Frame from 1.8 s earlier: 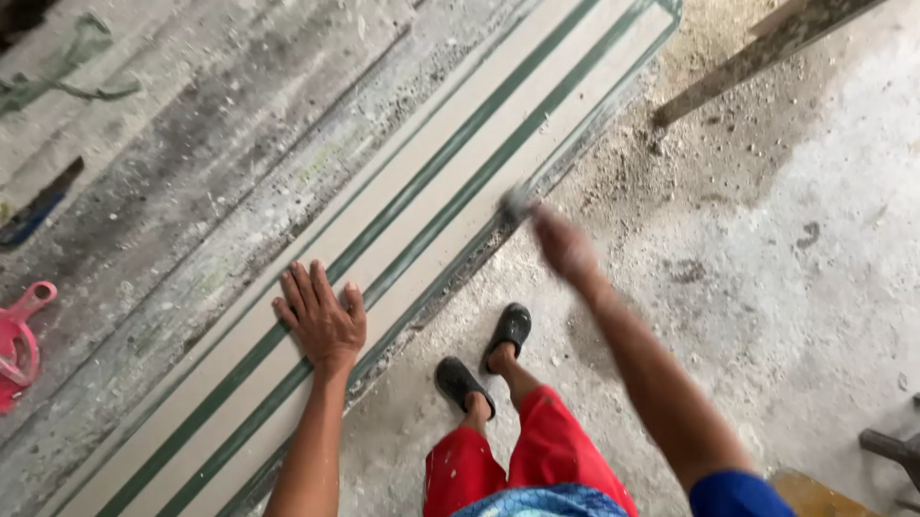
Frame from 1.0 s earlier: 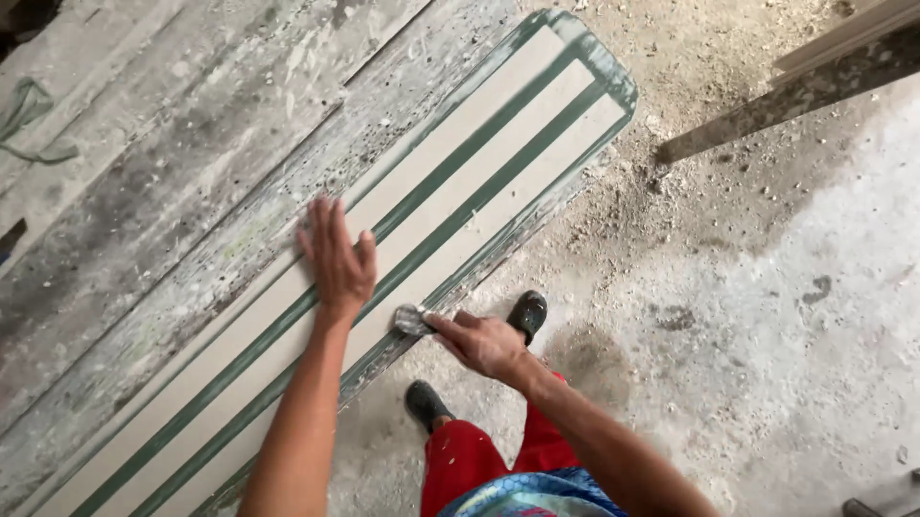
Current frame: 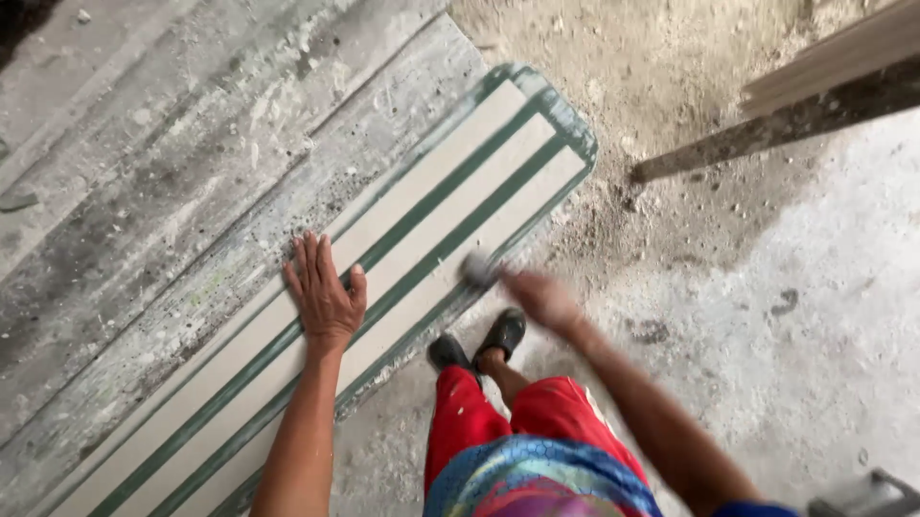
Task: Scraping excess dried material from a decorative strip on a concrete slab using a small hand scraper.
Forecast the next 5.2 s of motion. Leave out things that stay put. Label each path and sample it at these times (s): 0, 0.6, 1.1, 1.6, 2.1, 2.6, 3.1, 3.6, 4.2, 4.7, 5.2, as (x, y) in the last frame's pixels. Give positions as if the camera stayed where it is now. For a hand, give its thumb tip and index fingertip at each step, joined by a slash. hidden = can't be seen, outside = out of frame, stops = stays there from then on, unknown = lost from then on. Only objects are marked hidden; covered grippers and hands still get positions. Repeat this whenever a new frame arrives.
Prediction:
small metal hand scraper with wooden handle: (494, 274) (616, 169) (672, 142) (470, 369) (396, 389) (360, 467) (294, 480) (497, 290) (543, 253) (509, 353) (360, 451)
left hand: (358, 267)/(325, 237) (361, 266)/(327, 238) (363, 264)/(331, 235) (357, 274)/(329, 246) (330, 328)/(309, 296) (281, 395)/(261, 367) (288, 385)/(266, 351) (285, 389)/(263, 356) (292, 388)/(278, 351) stops
right hand: (513, 289)/(499, 277) (607, 190)/(597, 171) (659, 161)/(656, 146) (486, 345)/(485, 329) (400, 393)/(406, 372) (359, 468)/(373, 444) (285, 495)/(300, 468) (497, 294)/(490, 302) (551, 255)/(531, 262) (509, 358)/(501, 356) (384, 458)/(363, 440)

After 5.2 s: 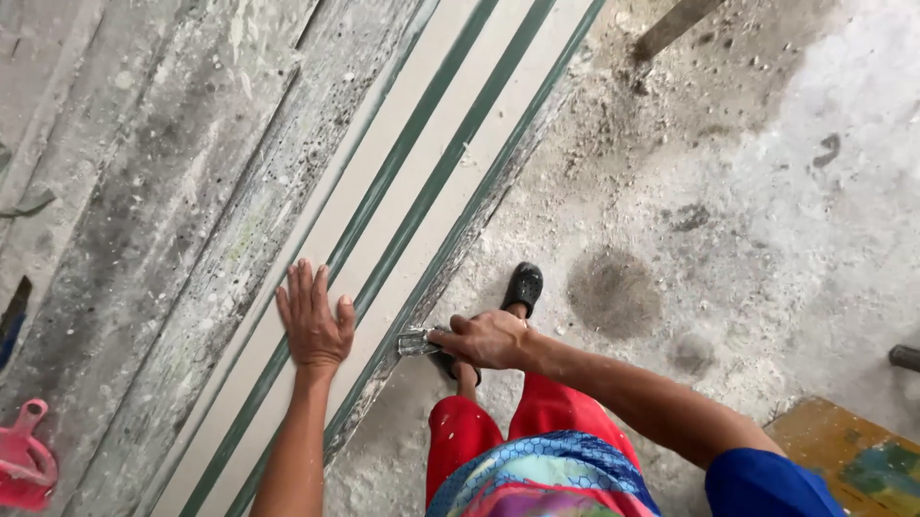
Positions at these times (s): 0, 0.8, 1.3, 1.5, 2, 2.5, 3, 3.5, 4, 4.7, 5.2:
small metal hand scraper with wooden handle: (427, 342) (505, 244) (605, 149) (551, 144) (579, 181) (553, 227) (740, 52) (476, 281) (676, 276) (729, 337) (720, 230)
left hand: (348, 296)/(325, 264) (347, 296)/(326, 266) (347, 295)/(325, 265) (346, 295)/(324, 265) (346, 298)/(323, 267) (349, 298)/(327, 267) (346, 298)/(324, 269) (348, 299)/(326, 268) (398, 257)/(385, 256) (616, 128)/(586, 108) (568, 258)/(558, 232)
right hand: (452, 344)/(427, 332) (534, 245)/(514, 231) (613, 147)/(612, 156) (551, 145)/(555, 165) (588, 176)/(577, 184) (562, 223)/(557, 243) (720, 56)/(725, 55) (496, 294)/(485, 276) (681, 295)/(674, 281) (722, 355)/(726, 343) (710, 247)/(707, 232)

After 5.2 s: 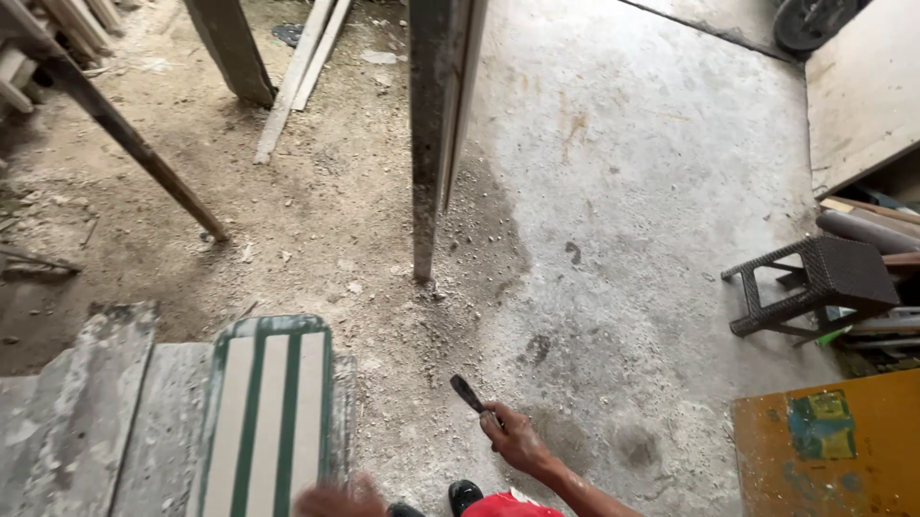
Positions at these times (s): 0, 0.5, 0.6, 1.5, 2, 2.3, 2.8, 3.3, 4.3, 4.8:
small metal hand scraper with wooden handle: (480, 406) (450, 413) (451, 412) (333, 344) (321, 322) (304, 314) (297, 320) (245, 328) (268, 321) (271, 319)
left hand: (405, 502)/(394, 483) (350, 471)/(349, 485) (328, 468)/(300, 454) (264, 405)/(214, 413) (252, 397)/(203, 410) stops
right hand: (482, 423)/(476, 412) (453, 429)/(455, 422) (449, 430)/(456, 421) (327, 358)/(328, 341) (329, 334)/(323, 328) (317, 322)/(307, 321) (313, 326)/(309, 325) (259, 334)/(234, 331) (286, 329)/(277, 328) (281, 327)/(279, 325)

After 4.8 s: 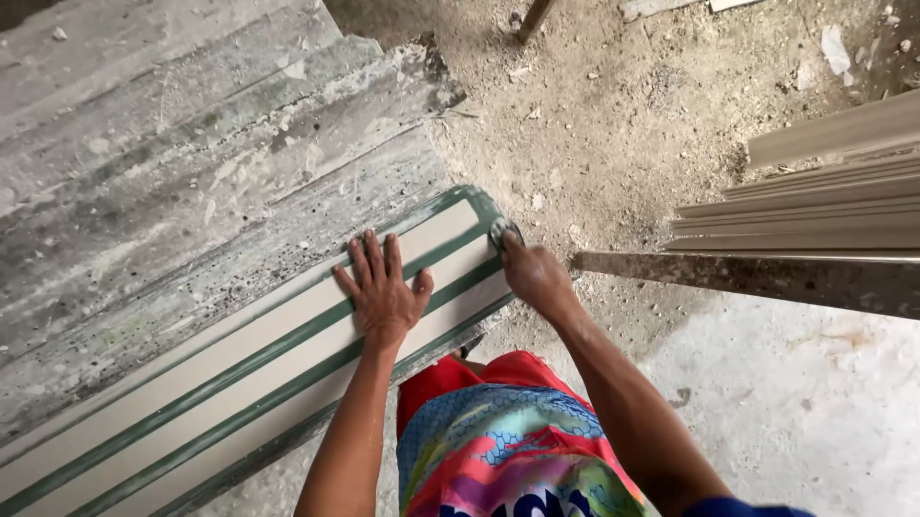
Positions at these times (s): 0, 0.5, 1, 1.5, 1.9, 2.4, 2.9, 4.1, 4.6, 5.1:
small metal hand scraper with wooden handle: (506, 237) (486, 202) (488, 210) (530, 287) (533, 296) (533, 268) (536, 311) (497, 193) (517, 247) (582, 292)
right hand: (504, 257)/(501, 245) (481, 226)/(479, 215) (487, 228)/(483, 222) (526, 306)/(520, 281) (532, 315)/(528, 300) (526, 289)/(524, 274) (527, 331)/(528, 309) (490, 202)/(487, 180) (516, 223)/(512, 235) (568, 290)/(576, 252)

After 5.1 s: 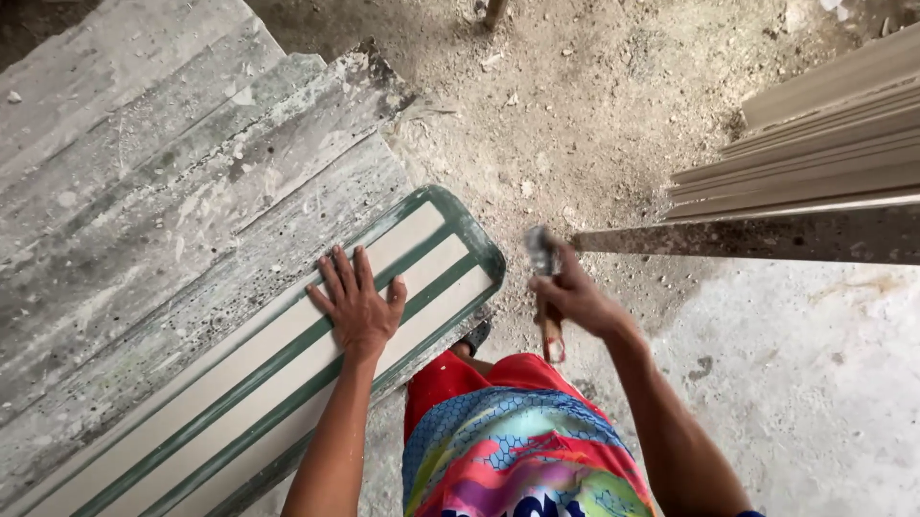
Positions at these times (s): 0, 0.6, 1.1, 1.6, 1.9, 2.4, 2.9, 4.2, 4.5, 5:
small metal hand scraper with wooden handle: (546, 280) (478, 191) (574, 310) (643, 465) (643, 465) (612, 463) (585, 510) (511, 286) (476, 254) (406, 209)
left hand: (397, 278)/(358, 249) (397, 279)/(360, 248) (402, 280)/(366, 249) (504, 298)/(478, 264) (612, 313)/(620, 267) (488, 305)/(480, 260) (474, 374)/(471, 332) (261, 375)/(211, 376) (234, 367)/(194, 390) (214, 402)/(180, 438)
right hand: (530, 280)/(536, 240) (475, 212)/(472, 203) (579, 312)/(576, 310) (637, 466)/(628, 470) (635, 469)/(629, 469) (607, 468)/(599, 468) outside/(571, 516) (509, 305)/(514, 283) (481, 274)/(477, 249) (419, 217)/(403, 205)

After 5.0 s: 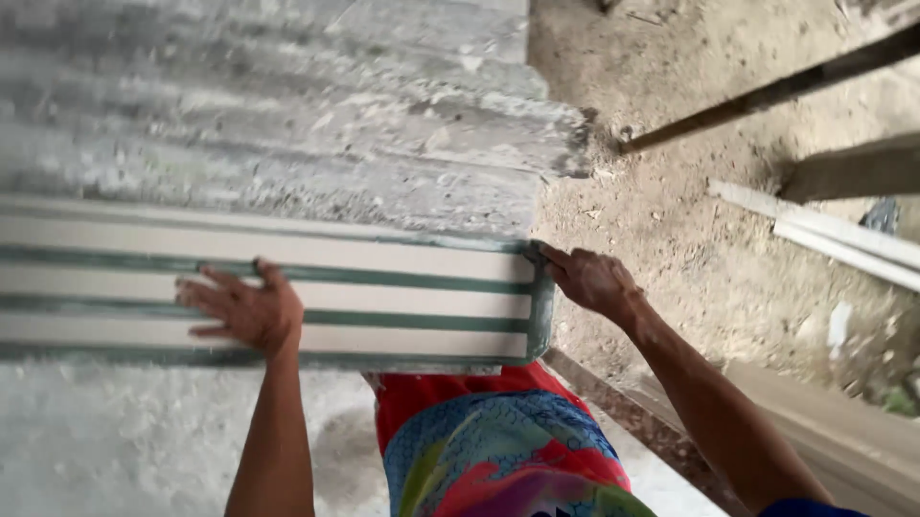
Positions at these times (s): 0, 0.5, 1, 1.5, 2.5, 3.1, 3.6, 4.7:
small metal hand scraper with wooden handle: (540, 256) (439, 228) (534, 260) (518, 257) (436, 249) (372, 240) (358, 234) (375, 236)
left hand: (252, 260)/(199, 266) (252, 261)/(193, 265) (251, 259)/(184, 267) (254, 258)/(187, 269) (250, 256)/(180, 269) stops
right hand: (548, 271)/(538, 250) (458, 245)/(450, 229) (542, 281)/(534, 256) (530, 272)/(515, 252) (444, 265)/(437, 247) (382, 251)/(377, 233) (367, 242)/(365, 227) (377, 245)/(385, 232)

